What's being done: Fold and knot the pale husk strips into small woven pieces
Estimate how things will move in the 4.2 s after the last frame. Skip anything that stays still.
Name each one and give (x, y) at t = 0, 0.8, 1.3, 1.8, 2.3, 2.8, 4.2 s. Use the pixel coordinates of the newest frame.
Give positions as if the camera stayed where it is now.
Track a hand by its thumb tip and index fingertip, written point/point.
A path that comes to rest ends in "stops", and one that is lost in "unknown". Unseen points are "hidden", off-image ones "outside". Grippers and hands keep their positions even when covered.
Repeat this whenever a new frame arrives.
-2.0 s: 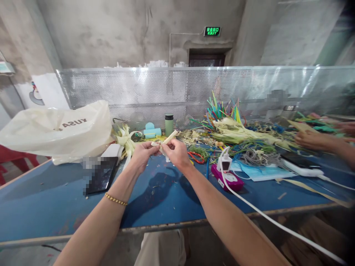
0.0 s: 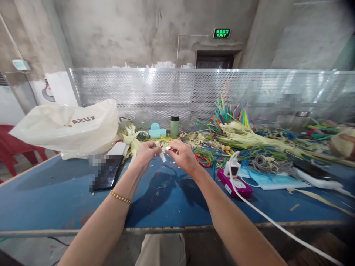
left hand: (163, 151)/(160, 152) (170, 152)/(169, 146) (171, 150)/(169, 147) (172, 155)/(170, 148) (167, 151)/(164, 148) (166, 150)/(161, 147) (171, 153)/(170, 148)
right hand: (166, 150)/(166, 153) (170, 150)/(173, 152) (169, 149)/(171, 152) (169, 149)/(171, 152) (168, 150)/(169, 151) (166, 154)/(167, 156) (169, 150)/(171, 152)

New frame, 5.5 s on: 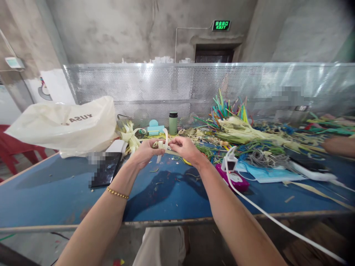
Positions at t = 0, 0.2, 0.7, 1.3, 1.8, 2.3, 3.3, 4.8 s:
left hand: (168, 153)/(169, 144) (166, 151)/(167, 143) (166, 153)/(166, 144) (167, 151)/(166, 146) (166, 150)/(165, 145) (165, 151)/(164, 146) (167, 153)/(161, 150) (166, 161)/(168, 152)
right hand: (169, 146)/(168, 146) (172, 146)/(173, 152) (174, 147)/(175, 148) (175, 144)/(171, 143) (173, 137)/(174, 141) (171, 141)/(166, 141) (168, 141)/(165, 145) (162, 152)/(164, 153)

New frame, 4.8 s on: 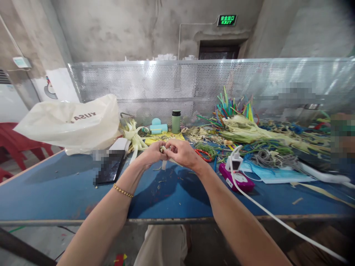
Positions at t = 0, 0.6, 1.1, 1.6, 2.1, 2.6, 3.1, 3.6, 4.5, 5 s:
pale woven husk strip piece: (164, 149) (170, 155) (171, 157) (169, 153) (170, 154) (171, 151) (169, 147) (170, 145) (170, 140) (167, 139)
left hand: (169, 160)/(171, 151) (173, 163)/(170, 158) (175, 168)/(170, 161) (174, 160)/(173, 153) (175, 163)/(174, 157) (177, 158)/(173, 152) (174, 155)/(171, 150) (174, 151)/(171, 149) (170, 143)/(167, 145) (169, 141)/(166, 144)
right hand: (165, 151)/(167, 152) (167, 147)/(166, 148) (163, 148)/(162, 148) (169, 144)/(176, 150) (172, 146)/(176, 151) (171, 144)/(175, 148) (170, 140)/(172, 144) (170, 146)/(174, 148) (174, 138)/(177, 142) (167, 146)/(172, 154)

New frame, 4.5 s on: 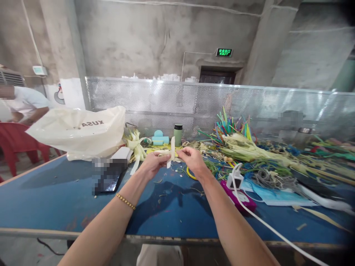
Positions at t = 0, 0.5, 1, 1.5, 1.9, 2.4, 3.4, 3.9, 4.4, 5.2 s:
pale woven husk strip piece: (172, 153) (170, 151) (169, 150) (167, 151) (169, 152) (174, 154) (173, 157) (173, 160) (171, 162) (174, 161)
left hand: (173, 156)/(169, 158) (172, 154)/(169, 156) (170, 151)/(167, 151) (166, 148)/(162, 148) (170, 150)/(167, 151) (177, 156)/(175, 158) (179, 162)/(177, 161) (180, 167)/(175, 165) (181, 174)/(177, 172) (179, 159)/(176, 162)
right hand: (177, 151)/(179, 156) (169, 159)/(174, 167) (170, 159)/(172, 166) (168, 162)/(171, 169) (173, 151)/(173, 161) (175, 153)/(176, 157) (172, 154)/(174, 158) (176, 150)/(176, 150) (173, 159)/(173, 164) (176, 154)/(176, 157)

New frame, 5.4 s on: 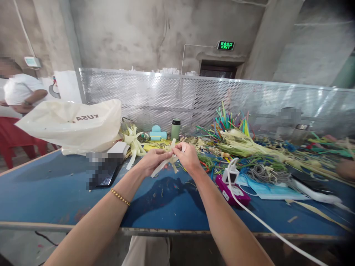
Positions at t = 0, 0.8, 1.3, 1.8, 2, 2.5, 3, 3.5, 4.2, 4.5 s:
pale woven husk strip piece: (170, 154) (172, 158) (168, 150) (169, 152) (168, 152) (168, 151) (167, 150) (169, 152) (165, 149) (166, 148)
left hand: (175, 154)/(171, 158) (177, 159)/(170, 164) (171, 150)/(166, 153) (172, 151)/(168, 156) (172, 151)/(168, 156) (171, 149)/(167, 153) (170, 149)/(167, 151) (173, 153)/(171, 155) (166, 146)/(160, 147) (168, 148)/(164, 147)
right hand: (173, 149)/(174, 151) (171, 148)/(173, 151) (170, 148)/(174, 153) (171, 148)/(172, 154) (171, 147)/(172, 153) (168, 149)/(169, 151) (168, 149)/(168, 151) (169, 150)/(169, 152) (164, 152)/(167, 159) (165, 151)/(168, 160)

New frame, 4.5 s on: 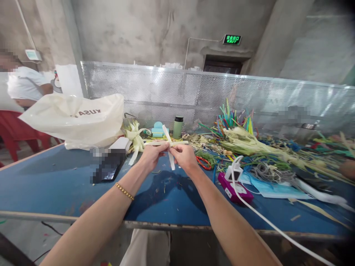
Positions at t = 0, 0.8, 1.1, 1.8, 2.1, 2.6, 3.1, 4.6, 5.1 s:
left hand: (171, 144)/(167, 144) (170, 144)/(165, 142) (171, 145)/(168, 143) (176, 153)/(173, 149) (177, 154)/(173, 150) (175, 151)/(172, 149) (175, 151)/(172, 147) (177, 153)/(176, 152) (178, 153)/(176, 153)
right hand: (168, 148)/(171, 156) (167, 149)/(170, 157) (179, 139)/(178, 148) (175, 145)/(177, 149) (175, 146)/(176, 149) (175, 150)/(175, 155) (175, 149)/(175, 153) (176, 144)/(178, 149) (177, 143)/(178, 148)

